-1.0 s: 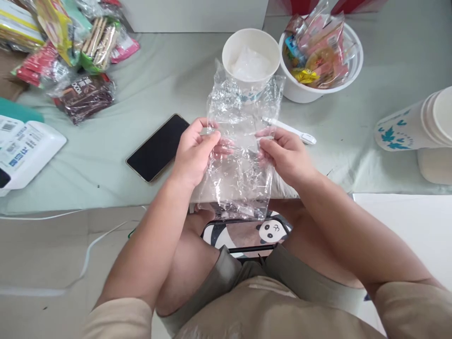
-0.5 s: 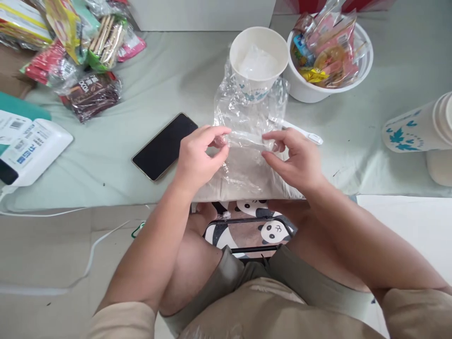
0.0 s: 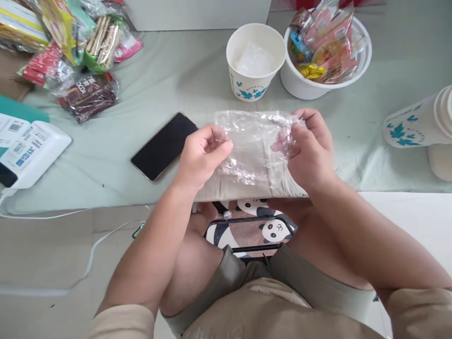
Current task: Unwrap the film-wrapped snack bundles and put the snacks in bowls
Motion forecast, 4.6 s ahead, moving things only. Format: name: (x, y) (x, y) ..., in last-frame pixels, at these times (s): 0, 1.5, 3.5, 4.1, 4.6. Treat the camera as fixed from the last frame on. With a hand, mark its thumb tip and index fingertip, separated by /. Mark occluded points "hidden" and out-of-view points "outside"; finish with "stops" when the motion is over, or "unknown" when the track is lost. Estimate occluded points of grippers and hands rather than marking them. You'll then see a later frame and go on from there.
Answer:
bundle of brown snack packets: (90, 96) (90, 96) (90, 96) (90, 107) (229, 128)
clear plastic film: (90, 96) (90, 96) (90, 96) (90, 107) (229, 128)
left hand: (234, 145)/(226, 143) (242, 151)/(246, 140) (75, 107)/(82, 137) (22, 120)/(39, 156) (223, 148)/(212, 134)
right hand: (286, 127)/(283, 125) (248, 168)/(255, 169) (115, 67)/(118, 65) (98, 118)/(72, 95) unknown

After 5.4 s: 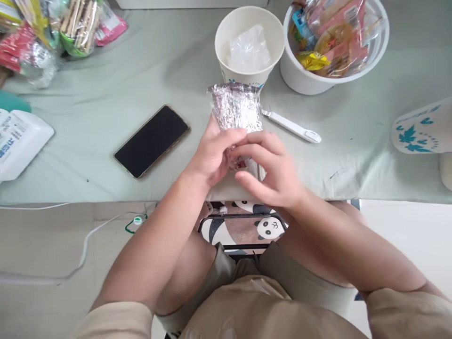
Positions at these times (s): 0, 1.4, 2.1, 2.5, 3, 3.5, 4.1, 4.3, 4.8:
bundle of brown snack packets: (237, 118) (215, 116) (234, 137) (234, 141) (245, 152) (234, 127) (238, 134) (243, 134) (244, 143)
clear plastic film: (237, 113) (215, 116) (234, 137) (234, 141) (264, 120) (236, 106) (239, 114) (244, 113) (240, 116)
white utility knife: (292, 126) (233, 174) (276, 132) stops
left hand: (243, 129)/(239, 110) (213, 113)/(173, 75) (227, 145)/(219, 96) (229, 151)/(228, 105) (237, 168)/(246, 115) (229, 126)/(210, 85) (222, 125)/(209, 91) (230, 127)/(222, 113) (241, 136)/(227, 149)
right hand: (239, 168)/(235, 156) (215, 167)/(229, 181) (244, 156)/(239, 153) (250, 152)/(247, 157) (314, 105)/(316, 102) (245, 153)/(241, 157) (248, 148)/(245, 134) (248, 145)/(244, 135) (237, 149)/(250, 130)

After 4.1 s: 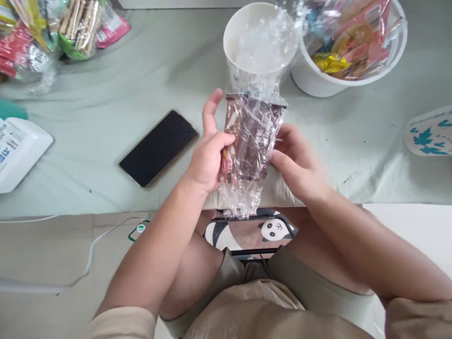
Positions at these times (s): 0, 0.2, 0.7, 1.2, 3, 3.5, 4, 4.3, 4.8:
bundle of brown snack packets: (251, 138) (257, 138) (259, 148) (264, 147) (283, 151) (367, 26) outside outside outside
clear plastic film: (252, 118) (257, 117) (255, 120) (243, 134) (177, 158) (314, 115) (299, 84) (314, 93) (307, 88)
left hand: (235, 130)/(221, 94) (244, 131)/(235, 116) (259, 142)/(243, 155) (233, 83)/(214, 117) (68, 61)/(81, 88) (223, 113)/(209, 126) (233, 127)/(225, 134) (231, 123)/(223, 131) (236, 125)/(226, 132)
right hand: (265, 154)/(262, 139) (265, 150)/(259, 140) (254, 155)/(264, 134) (283, 128)/(245, 139) (315, 112)/(272, 124) unknown

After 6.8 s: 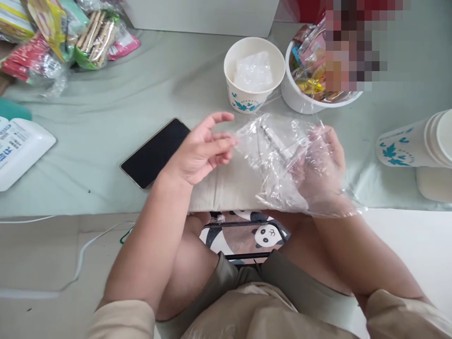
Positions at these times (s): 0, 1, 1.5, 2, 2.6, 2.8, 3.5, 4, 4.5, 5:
clear plastic film: (286, 162) (255, 137) (254, 156) (250, 146) (239, 168) (229, 170) (245, 152) (248, 188) (255, 153) (246, 167)
left hand: (242, 148)/(233, 121) (205, 127)/(176, 95) (205, 139)/(206, 138) (193, 104)/(185, 120) (241, 131)/(220, 146) (199, 109)/(192, 125) (226, 158)/(238, 139) (237, 145)/(242, 160) (242, 161)/(240, 152) (232, 148)/(231, 143)
right hand: (309, 129)/(308, 141) (325, 141)/(335, 127) (305, 148)/(309, 141) (314, 140)/(327, 137) (249, 187)/(246, 137) (239, 182)/(250, 184) (250, 155)/(249, 135) (274, 164)/(261, 176) (257, 156)/(263, 147) (272, 158)/(260, 171)

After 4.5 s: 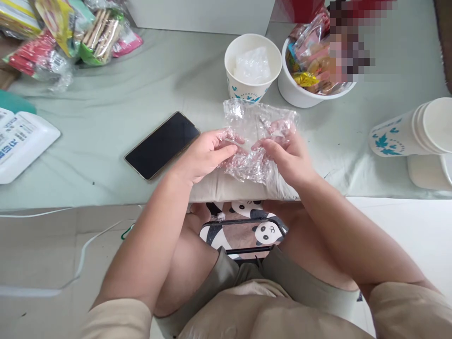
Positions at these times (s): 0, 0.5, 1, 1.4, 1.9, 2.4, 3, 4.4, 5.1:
clear plastic film: (254, 141) (246, 154) (256, 149) (259, 134) hidden hidden hidden hidden hidden
paper cup with blue leaf print: (252, 67) (252, 67) (252, 67) (252, 67) (252, 67) (321, 29) outside outside outside
white plastic bowl of snacks: (317, 68) (317, 68) (317, 68) (317, 68) (317, 68) (317, 68) (317, 68) (354, 46) (423, 23)
left hand: (242, 149)/(240, 142) (233, 135)/(231, 132) (250, 146)/(254, 142) (246, 136)/(243, 130) (237, 130)/(236, 135) (237, 131)/(236, 138) (238, 125)/(235, 136) (332, 73)/(323, 65) (401, 61)/(408, 53)
right hand: (256, 143)/(261, 136) (271, 143)/(259, 158) (255, 149)/(266, 126) (267, 131)/(274, 119) (247, 81)/(254, 78) unknown

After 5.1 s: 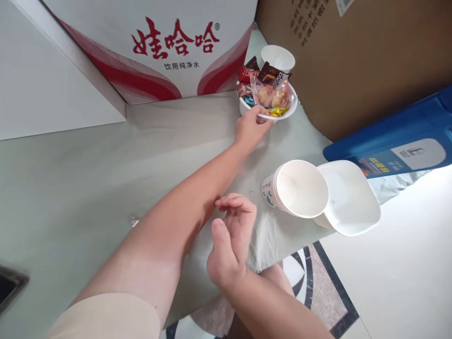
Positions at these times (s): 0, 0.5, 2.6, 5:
white plastic bowl of snacks: (267, 98) (273, 75) hidden (95, 150)
left hand: (269, 124)/(270, 120) (280, 93)/(285, 98) unknown
right hand: (221, 222)/(225, 208) (233, 228)/(244, 208) unknown

